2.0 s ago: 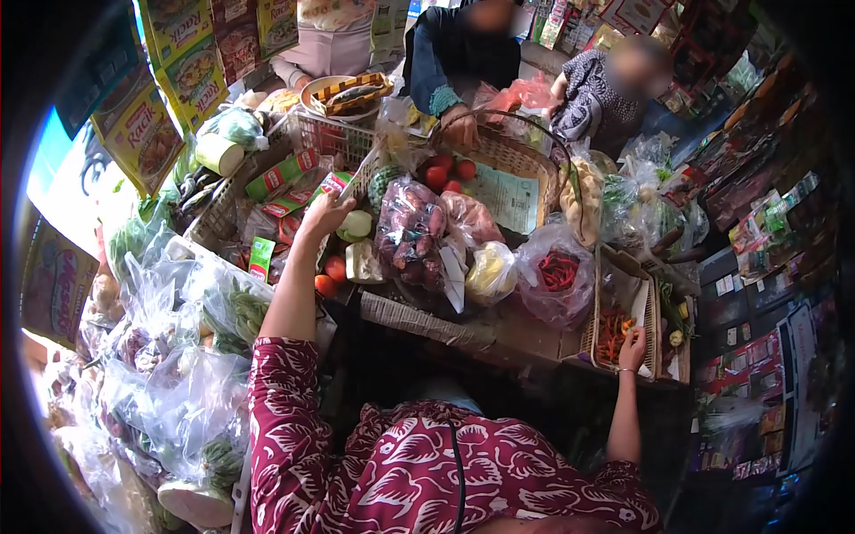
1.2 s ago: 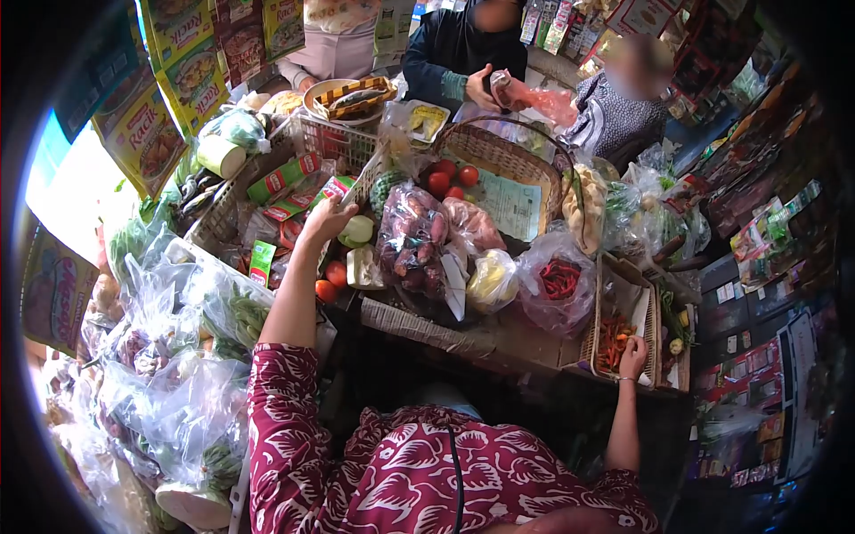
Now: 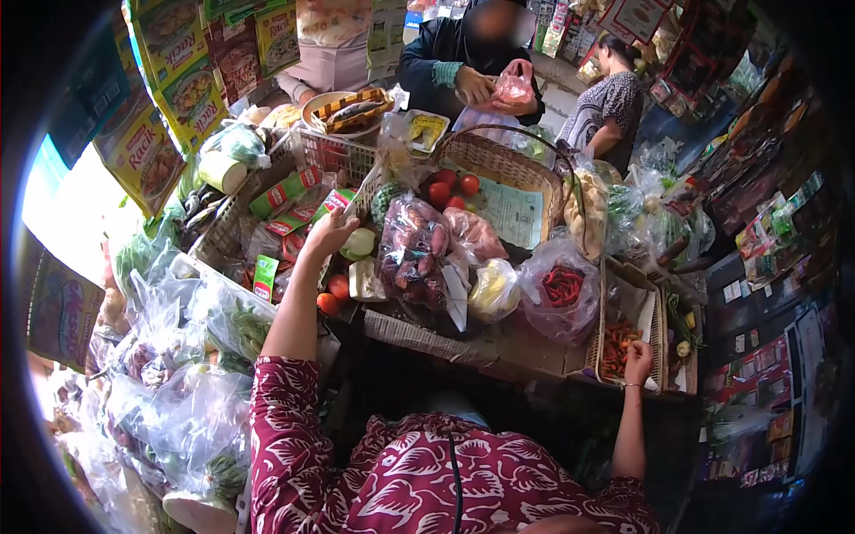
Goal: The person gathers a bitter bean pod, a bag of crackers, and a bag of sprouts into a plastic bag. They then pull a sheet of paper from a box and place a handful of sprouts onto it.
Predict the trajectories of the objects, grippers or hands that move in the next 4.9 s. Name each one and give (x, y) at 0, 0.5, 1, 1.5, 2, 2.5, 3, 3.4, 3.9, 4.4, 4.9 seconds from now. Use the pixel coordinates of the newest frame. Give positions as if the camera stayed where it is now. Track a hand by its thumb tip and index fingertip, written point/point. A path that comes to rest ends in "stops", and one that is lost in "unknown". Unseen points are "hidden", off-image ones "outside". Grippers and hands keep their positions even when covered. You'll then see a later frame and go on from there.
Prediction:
left hand: (358, 218)/(338, 204) (351, 199)/(346, 195) outside/(516, 526) outside outside outside outside outside/(581, 426) (372, 211)/(363, 181) (369, 228)/(362, 190) (369, 227)/(363, 190)
right hand: (632, 341)/(635, 340) (628, 340)/(629, 347) (630, 338)/(629, 344) (633, 338)/(630, 346) (632, 339)/(631, 346) (624, 344)/(625, 346) (639, 343)/(641, 341) (614, 349)/(619, 344) (626, 345)/(628, 344) stops

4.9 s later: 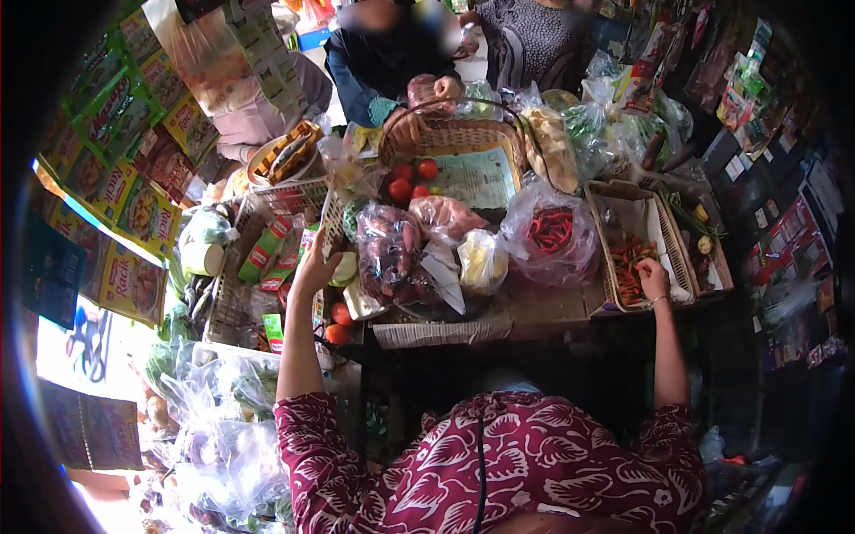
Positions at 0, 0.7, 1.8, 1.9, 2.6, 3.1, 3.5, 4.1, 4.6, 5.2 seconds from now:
small clear bag of pinkish food: hidden (484, 39) (484, 39) (484, 39) (564, 131) (640, 233) (639, 251) stops
green bitter bean pod: hidden hidden hidden hidden hidden hidden hidden (538, 107) (629, 236) (628, 230)
left hand: (341, 252)/(322, 221) (336, 249)/(312, 219) (323, 245)/(317, 221) stops
right hand: (640, 267)/(641, 261) (640, 266)/(641, 260) (631, 215)/(632, 213) (619, 177)/(620, 175) (607, 94)/(601, 86) (666, 220)/(666, 219) (591, 162)/(595, 163) (559, 129)/(561, 114) (640, 244)/(651, 229) (547, 165)/(570, 133)

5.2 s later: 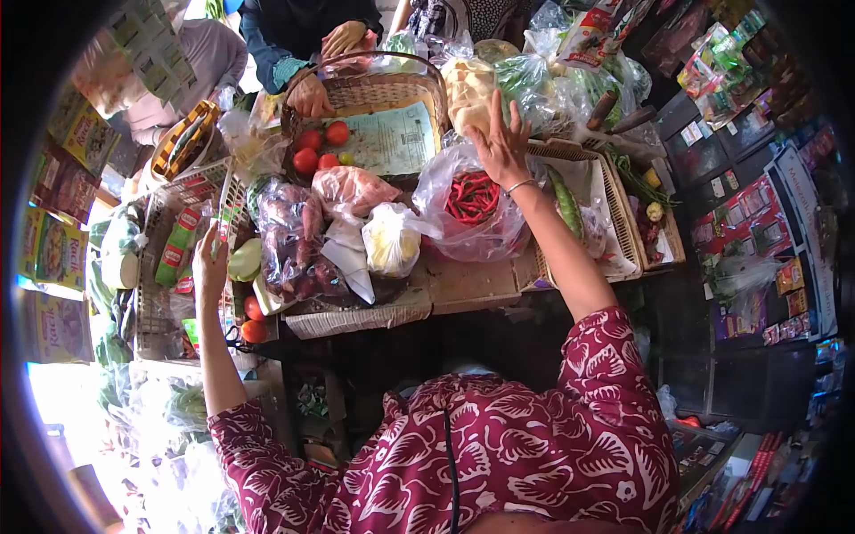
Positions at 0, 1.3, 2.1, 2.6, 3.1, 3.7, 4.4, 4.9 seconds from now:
cream plastic drawer: hidden (376, 476) (344, 409) (363, 426) stops
crumpled red plastic bag: hidden hidden (343, 411) (359, 437) (355, 421) (369, 426) (386, 427) (386, 427)
left hand: (222, 240)/(214, 218) (437, 499)/(421, 508) (405, 481)/(387, 489) (405, 478)/(386, 490) (424, 435)/(386, 431) (430, 432)/(396, 426) (429, 422)/(402, 423) (385, 449)/(376, 439)
right hand: (466, 126)/(498, 88) (372, 485)/(373, 484) (361, 379)/(346, 372) (332, 457)/(319, 452) (420, 429)/(416, 430) (330, 431)/(330, 416) (377, 453)/(372, 450) (396, 437)/(389, 438)

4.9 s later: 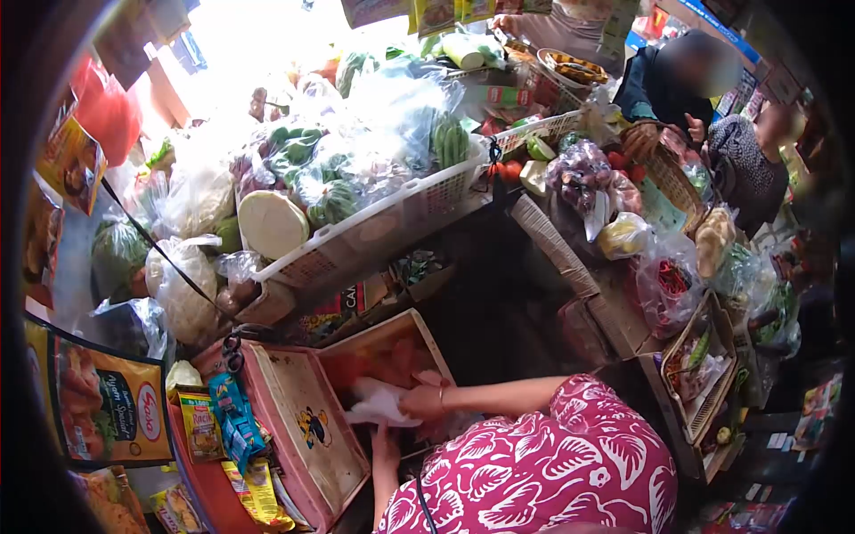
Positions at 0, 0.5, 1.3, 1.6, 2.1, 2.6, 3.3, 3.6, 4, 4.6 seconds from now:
white plastic bag: (381, 405) (392, 409) (380, 360) (420, 303) (505, 266) (544, 278) (581, 291) (555, 287) (464, 359) (385, 439)
left hand: (390, 416)/(388, 405) (394, 414)/(394, 410) (377, 421)/(361, 419) (378, 382)/(387, 378) (407, 314)/(401, 292) (501, 313)/(499, 311) (475, 337)/(470, 333) (531, 309)/(488, 268) (487, 332)/(477, 332) (335, 474)/(334, 477)
right hand: (413, 415)/(405, 412) (408, 417)/(409, 410) (419, 336)/(406, 333) (480, 279)/(454, 274) (579, 248)/(555, 236) (580, 234)/(561, 221) (607, 250)/(600, 249) (597, 242)/(589, 245) (501, 335)/(480, 311) (370, 350)/(369, 349)

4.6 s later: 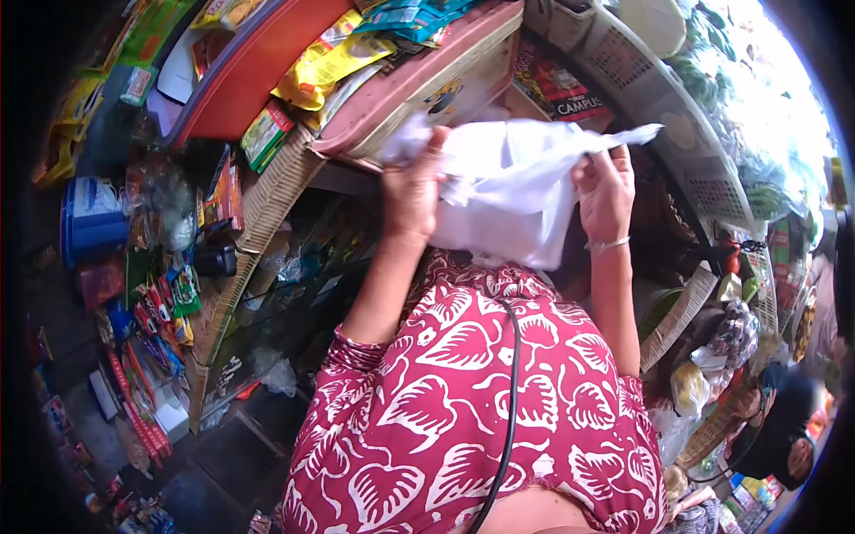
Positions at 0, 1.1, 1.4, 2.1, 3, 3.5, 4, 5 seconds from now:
white plastic bag: (505, 184) (547, 178) (614, 122) (634, 112) (687, 231) (703, 246) (713, 183) (650, 193)
bag of bean sprouts: outside outside outside (738, 35) (768, 363) (704, 352) stops
left hand: (438, 134)/(427, 135) (548, 163)/(479, 161) (628, 163)/(591, 144) (623, 99)/(607, 82) (667, 254)/(673, 242) (705, 259)/(705, 251) (735, 150)/(754, 162) (701, 155)/(707, 180)
right hand: (599, 144)/(600, 143) (669, 2)/(662, 2) unknown

